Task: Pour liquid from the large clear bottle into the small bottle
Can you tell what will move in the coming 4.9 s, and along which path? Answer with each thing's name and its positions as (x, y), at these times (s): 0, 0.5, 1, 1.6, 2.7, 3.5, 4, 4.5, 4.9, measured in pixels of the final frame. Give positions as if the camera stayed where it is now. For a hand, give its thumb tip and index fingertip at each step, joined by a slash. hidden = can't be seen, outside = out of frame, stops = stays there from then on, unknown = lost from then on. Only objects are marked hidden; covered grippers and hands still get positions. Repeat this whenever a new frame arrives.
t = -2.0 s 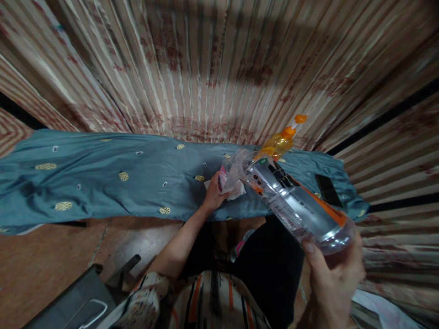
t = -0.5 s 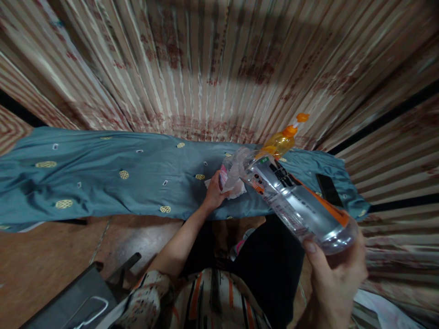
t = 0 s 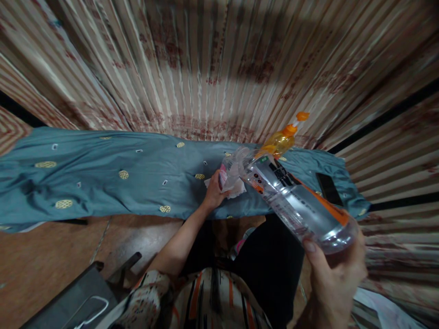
right hand: (298, 231)/(340, 212) (297, 231)/(339, 212) (297, 231)/(339, 212) (296, 231)/(341, 212) (295, 232)/(342, 211) (294, 235)/(342, 208) (292, 237)/(345, 208) (296, 235)/(346, 204) (291, 234)/(344, 207)

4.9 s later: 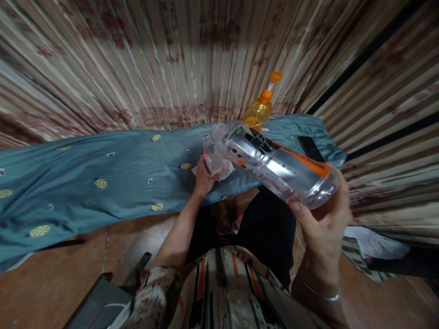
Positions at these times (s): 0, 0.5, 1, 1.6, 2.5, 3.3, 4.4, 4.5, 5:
large clear bottle with silver and orange label: (279, 164) (280, 165) (282, 166) (282, 166) (284, 169) stops

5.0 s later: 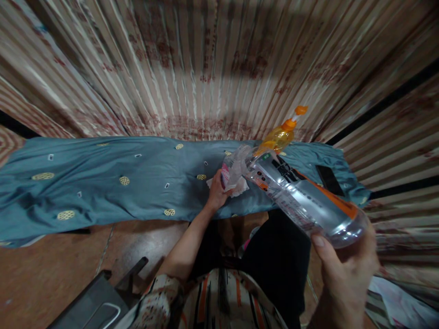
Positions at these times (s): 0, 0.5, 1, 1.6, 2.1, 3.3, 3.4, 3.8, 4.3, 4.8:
right hand: (304, 227)/(347, 204) (304, 225)/(348, 203) (305, 226)/(347, 201) (308, 226)/(346, 200) (308, 225)/(342, 201) (314, 227)/(352, 203) (314, 227)/(351, 203) (314, 228)/(354, 202) stops

